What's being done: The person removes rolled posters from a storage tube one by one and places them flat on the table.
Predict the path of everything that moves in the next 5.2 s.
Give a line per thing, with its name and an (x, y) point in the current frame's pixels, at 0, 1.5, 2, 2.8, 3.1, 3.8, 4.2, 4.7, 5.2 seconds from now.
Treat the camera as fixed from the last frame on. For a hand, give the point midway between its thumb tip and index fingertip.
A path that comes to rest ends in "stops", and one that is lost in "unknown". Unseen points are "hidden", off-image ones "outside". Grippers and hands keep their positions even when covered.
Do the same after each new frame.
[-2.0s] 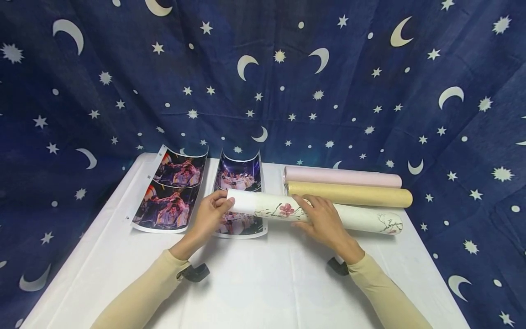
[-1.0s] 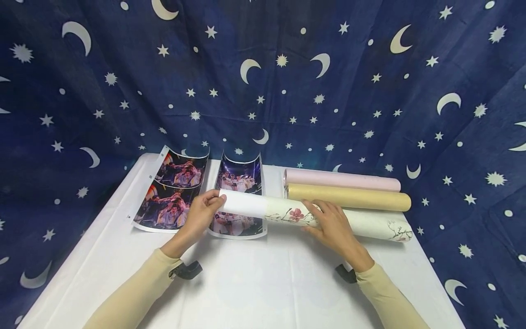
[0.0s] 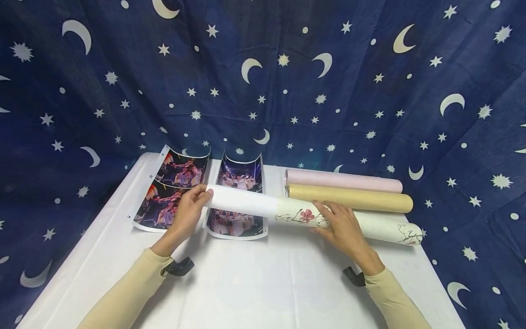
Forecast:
white floral storage tube: (348, 222) (356, 222) (359, 221) (367, 222) (365, 229) (357, 220) (358, 215) (355, 208) (353, 198)
World Champions poster: (259, 204) (254, 195) (248, 192) (232, 188) (226, 181) (222, 176) (221, 175) stops
yellow tube: (351, 198) (351, 198) (351, 198) (351, 198) (351, 198) (351, 198) (351, 198) (349, 189) (346, 179)
pink tube: (344, 181) (344, 181) (344, 181) (344, 181) (344, 181) (344, 181) (344, 181) (344, 181) (341, 166)
left hand: (214, 191) (203, 187) (196, 181) (178, 177) (173, 173) (169, 172) stops
right hand: (315, 217) (323, 215) (326, 213) (334, 214) (330, 222) (323, 219) (325, 212) (323, 205) (322, 195)

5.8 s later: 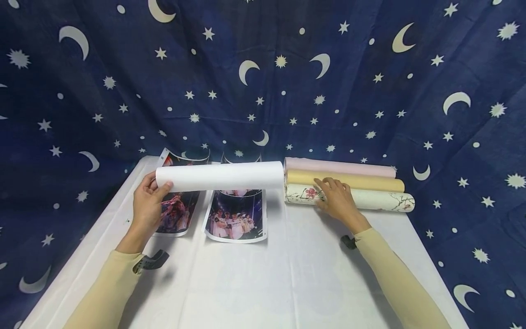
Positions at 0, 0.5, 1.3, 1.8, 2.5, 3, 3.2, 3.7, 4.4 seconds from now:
World Champions poster: (220, 176) (249, 177) (275, 187) (276, 175) (278, 181) (277, 183) (273, 182) (279, 184) (281, 191)
left hand: (169, 175) (198, 169) (239, 177) (226, 172) (267, 194) (266, 194) (263, 194) (255, 193) (251, 196)
right hand: (317, 190) (330, 176) (302, 196) (303, 194) (291, 191) (292, 193) (294, 193) (303, 193) (316, 195)

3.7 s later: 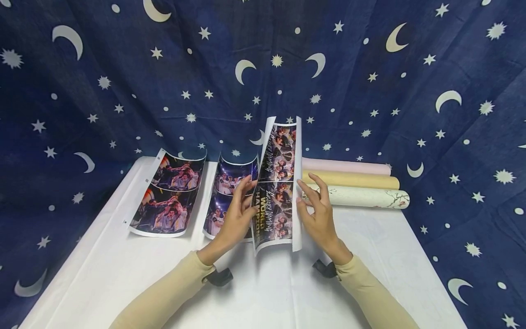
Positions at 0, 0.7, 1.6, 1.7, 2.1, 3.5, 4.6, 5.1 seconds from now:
World Champions poster: (277, 183) (279, 190) (276, 192) (277, 192) (278, 190) (247, 162) (253, 156) (269, 168)
left hand: (253, 192) (249, 195) (240, 193) (240, 193) (240, 193) (215, 178) (224, 179) (190, 171)
right hand: (300, 191) (313, 193) (317, 194) (317, 194) (320, 194) (325, 184) (297, 188) (319, 191)

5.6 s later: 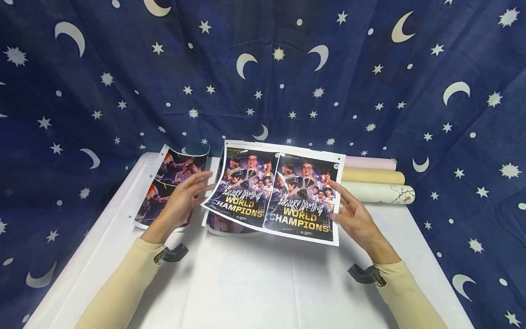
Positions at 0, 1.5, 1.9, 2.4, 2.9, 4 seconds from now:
World Champions poster: (274, 190) (316, 210) (328, 219) (341, 233) (343, 231) (341, 223)
left hand: (208, 178) (266, 207) (281, 217) (298, 234) (304, 233) (306, 208)
right hand: (333, 199) (365, 218) (374, 227) (385, 232) (386, 231) (387, 211)

